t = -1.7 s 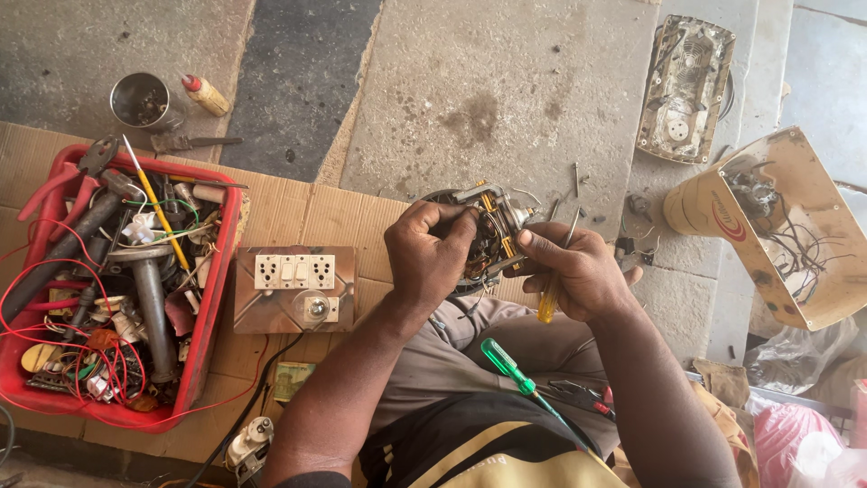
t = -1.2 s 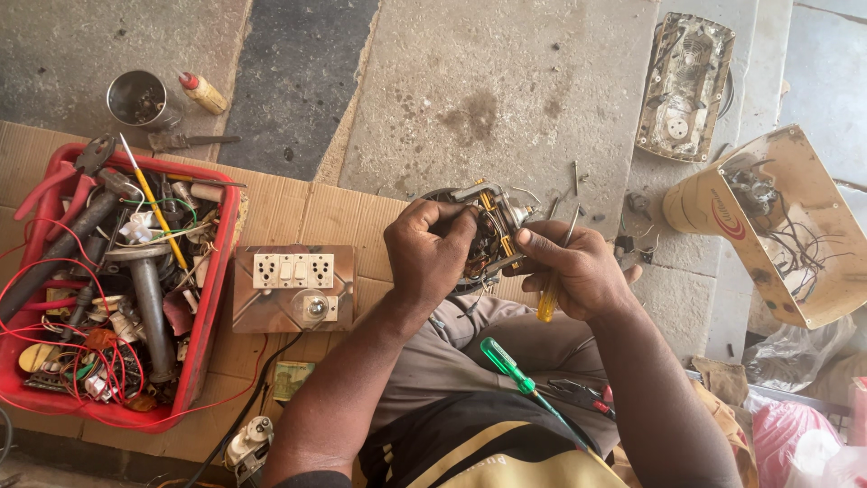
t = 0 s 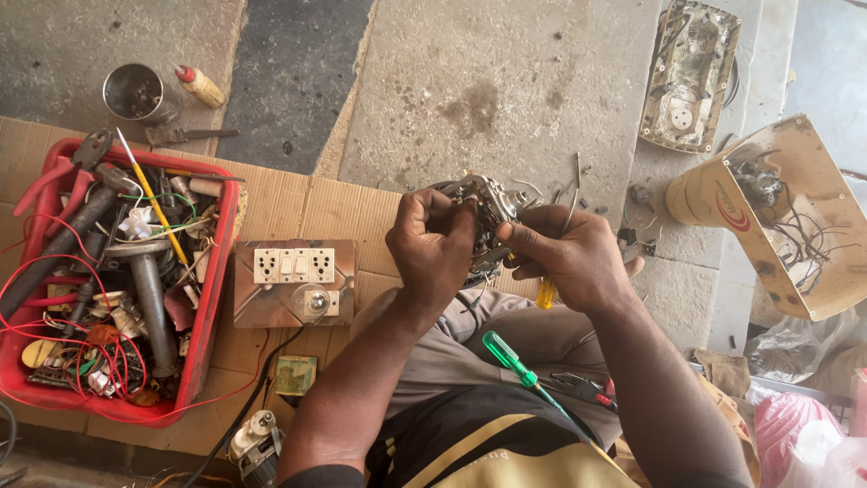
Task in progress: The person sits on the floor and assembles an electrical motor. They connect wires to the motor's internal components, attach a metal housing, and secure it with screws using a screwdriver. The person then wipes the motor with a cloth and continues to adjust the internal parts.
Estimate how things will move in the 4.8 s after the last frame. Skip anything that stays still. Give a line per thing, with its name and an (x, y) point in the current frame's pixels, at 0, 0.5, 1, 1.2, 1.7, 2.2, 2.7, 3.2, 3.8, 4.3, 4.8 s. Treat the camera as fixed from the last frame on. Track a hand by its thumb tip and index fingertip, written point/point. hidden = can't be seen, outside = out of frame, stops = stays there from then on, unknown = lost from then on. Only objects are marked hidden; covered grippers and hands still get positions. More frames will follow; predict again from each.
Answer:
electric motor with metal bracket: (482, 230) (484, 229) (482, 230) (476, 230) (471, 230) (470, 231) (467, 233) (465, 233) (463, 233) (466, 230) (474, 226)
left hand: (469, 203)/(453, 207) (470, 201)/(454, 208) (472, 197)/(445, 192) (463, 212)/(441, 188) (465, 209)/(450, 178) (466, 212)/(451, 166) (468, 209)/(447, 168) (454, 202)/(442, 162) (456, 205)/(450, 166) (442, 225)/(442, 217) (446, 191)/(452, 182)

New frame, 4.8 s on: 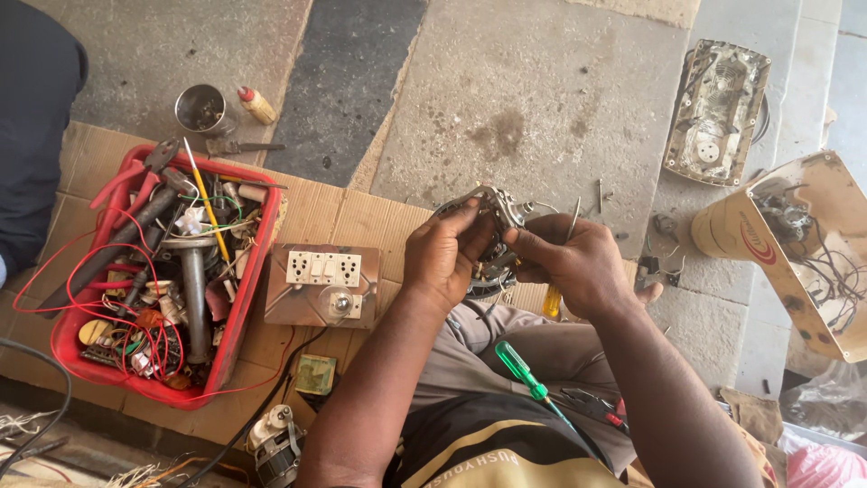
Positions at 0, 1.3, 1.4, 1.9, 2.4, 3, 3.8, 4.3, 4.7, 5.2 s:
electric motor with metal bracket: (493, 240) (495, 240) (495, 239) (485, 243) (459, 240) (490, 236) (494, 234) (490, 238) (499, 236) (500, 233)
yellow-handled screwdriver: (554, 294) (555, 297) (552, 297) (547, 297) (521, 293) (551, 289) (549, 293) (547, 292) (560, 289) (556, 294)
left hand: (468, 206)/(474, 199) (484, 210)/(479, 203) (483, 209)/(481, 205) (465, 214)/(472, 216) (421, 217)/(431, 220) (464, 219)/(469, 215) (479, 211)/(490, 207) (475, 210)/(477, 210) (477, 209)/(480, 209) (485, 211)/(490, 202)
right hand: (513, 234)/(516, 239) (518, 231)/(521, 239) (517, 233)/(521, 239) (509, 238)/(509, 243) (481, 239)/(482, 232) (527, 228)/(518, 224) (517, 239)/(520, 230) (520, 231)/(516, 227) (525, 232)/(526, 227) (517, 239)/(522, 230)

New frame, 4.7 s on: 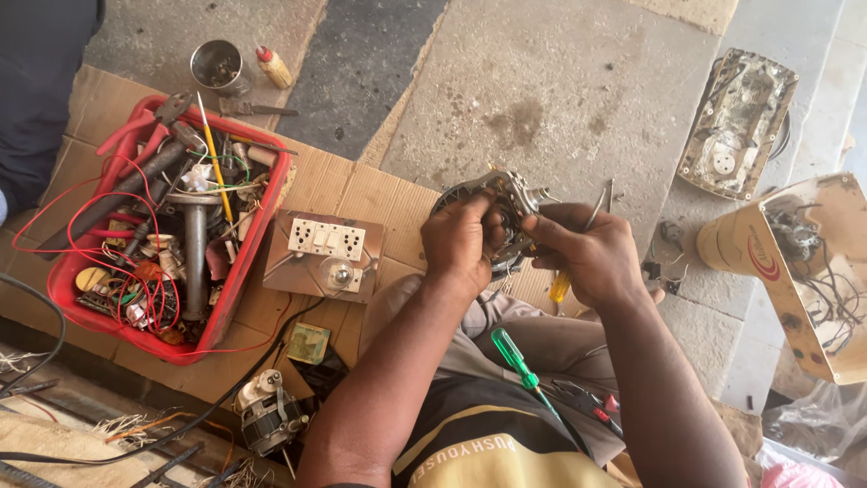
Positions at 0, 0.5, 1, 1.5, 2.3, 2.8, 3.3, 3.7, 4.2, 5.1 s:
electric motor with metal bracket: (507, 224) (509, 220) (501, 226) (507, 224) (518, 222) (521, 227) (510, 228) (517, 229) (515, 230) (531, 224)
left hand: (487, 194)/(490, 195) (496, 196)/(501, 189) (490, 193)/(491, 200) (492, 208)/(497, 206) (501, 194)/(500, 205) (505, 195)/(506, 202) (497, 207)/(497, 206) (508, 204)/(506, 215) (511, 207)/(521, 215) (510, 207)/(522, 203)
right hand: (534, 221)/(535, 217) (526, 227)/(531, 220) (533, 224)/(531, 218) (541, 211)/(550, 196) (519, 196)/(528, 174) (516, 199)/(520, 177) (511, 203)/(507, 189) (521, 205)/(511, 193) (528, 194)/(523, 192) (543, 185)/(558, 161)

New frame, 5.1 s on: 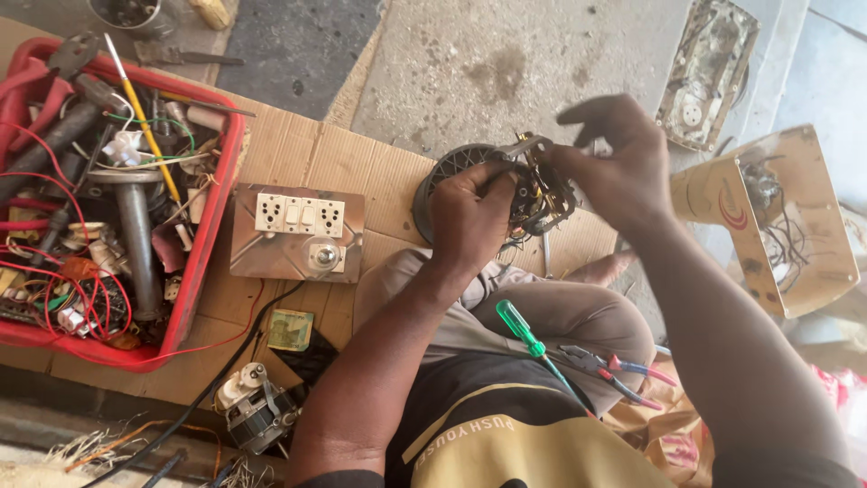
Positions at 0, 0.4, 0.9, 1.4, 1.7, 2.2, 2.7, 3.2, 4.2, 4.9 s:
electric motor with metal bracket: (534, 191) (525, 191) (512, 191) (474, 188) (470, 183) (461, 195) (485, 196) (505, 186) stops
yellow-handled screwdriver: hidden (595, 231) hidden hidden hidden hidden (562, 240) (568, 237) (568, 239) hidden
left hand: (512, 173)/(523, 168) (507, 173)/(504, 163) (495, 159)/(491, 159) (448, 164)/(467, 166) (444, 152)/(445, 167) (422, 161)/(425, 154) (456, 170)/(461, 155) (489, 167)/(496, 153) (475, 159)/(474, 156) (488, 159)/(502, 156)
right hand: (550, 149)/(564, 122) (551, 191)/(551, 170) (522, 204)/(545, 174) (481, 199)/(505, 176) (478, 194)/(504, 169) (473, 197)/(492, 160) (516, 191)/(529, 170) (526, 184)/(540, 172) (528, 186)/(539, 173) (513, 189)/(529, 167)

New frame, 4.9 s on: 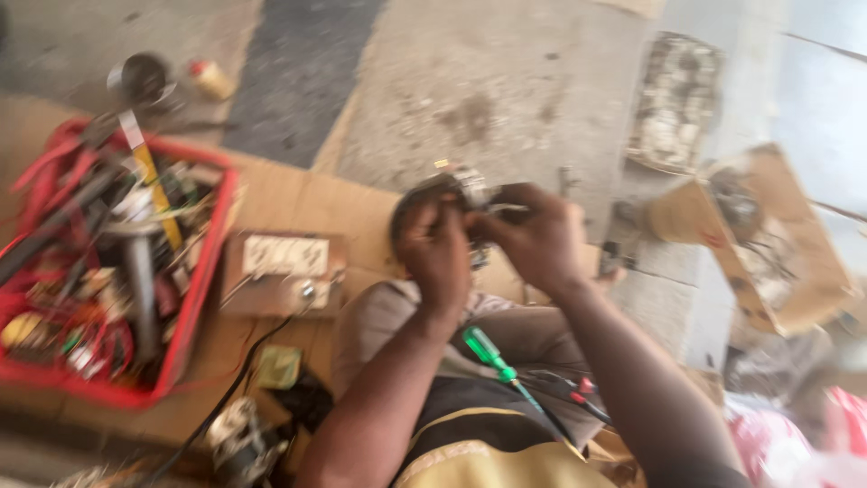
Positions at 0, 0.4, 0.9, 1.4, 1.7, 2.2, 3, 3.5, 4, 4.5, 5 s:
electric motor with metal bracket: (463, 217) (445, 223) (436, 224) (448, 228) (446, 229) (440, 229) (455, 234) (464, 220) (462, 232) (465, 222) (463, 224)
yellow-handled screwdriver: hidden hidden (504, 263) (508, 282) (510, 294) (514, 312) (522, 305) (528, 300) (539, 302) stops
left hand: (447, 194)/(461, 190) (424, 191)/(433, 182) (409, 191)/(413, 185) (435, 215)/(399, 185) (441, 233)/(450, 181) (414, 235)/(430, 189) (445, 237)/(464, 186) (411, 197)/(428, 170) (452, 196)/(433, 213) (455, 209)/(431, 173) (442, 205)/(433, 185)
right hand: (471, 219)/(488, 198) (457, 225)/(475, 201) (451, 217)/(465, 195) (468, 223)/(483, 187) (474, 220)/(479, 200) (473, 265)/(483, 248) (490, 275)/(504, 224) (496, 252)/(511, 220) (491, 258)/(511, 210) (492, 246)/(499, 222) (488, 252)/(509, 214)

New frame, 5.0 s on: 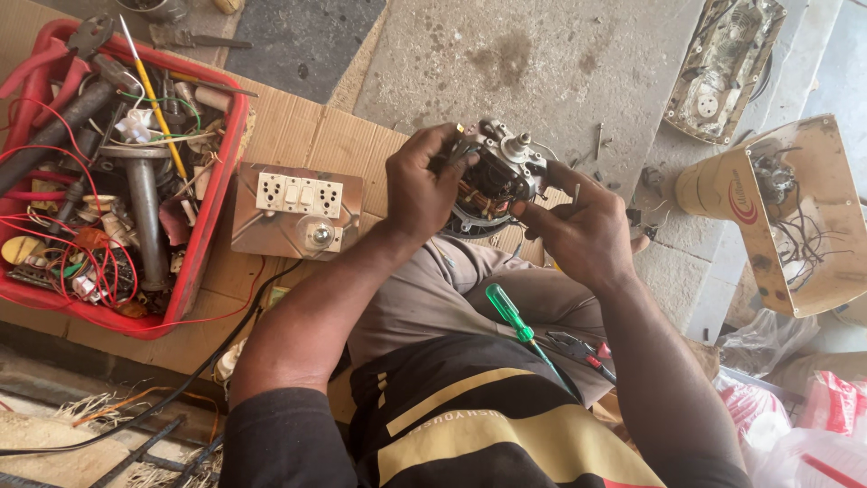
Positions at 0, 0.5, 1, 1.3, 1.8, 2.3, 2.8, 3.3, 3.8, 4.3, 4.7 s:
electric motor with metal bracket: (493, 176) (487, 182) (489, 184) (487, 184) (477, 177) (497, 183) (538, 171) (547, 171) (529, 180) (519, 184) (508, 182)
yellow-handled screwdriver: (567, 264) (570, 266) (574, 269) (556, 277) (543, 253) (568, 249) (595, 246) (603, 253) hidden hidden hidden
left hand: (473, 153)/(465, 130) (441, 131)/(446, 122) (474, 153)/(470, 136) (471, 149)/(473, 129) (509, 187)/(454, 140) (518, 188)/(486, 158) (503, 190)/(516, 112) (519, 180)/(526, 109) (534, 145)/(518, 124) (520, 149)/(514, 148) (516, 145)/(508, 140)
right hand: (518, 209)/(543, 169) (518, 220)/(535, 168) (531, 222)/(549, 163) (523, 225)/(536, 215) (527, 191)/(516, 177) (517, 215)/(543, 159) (558, 211)/(585, 165) (566, 212)/(598, 171) (551, 213)/(577, 176) (549, 217)/(567, 178) (539, 211)/(558, 174)

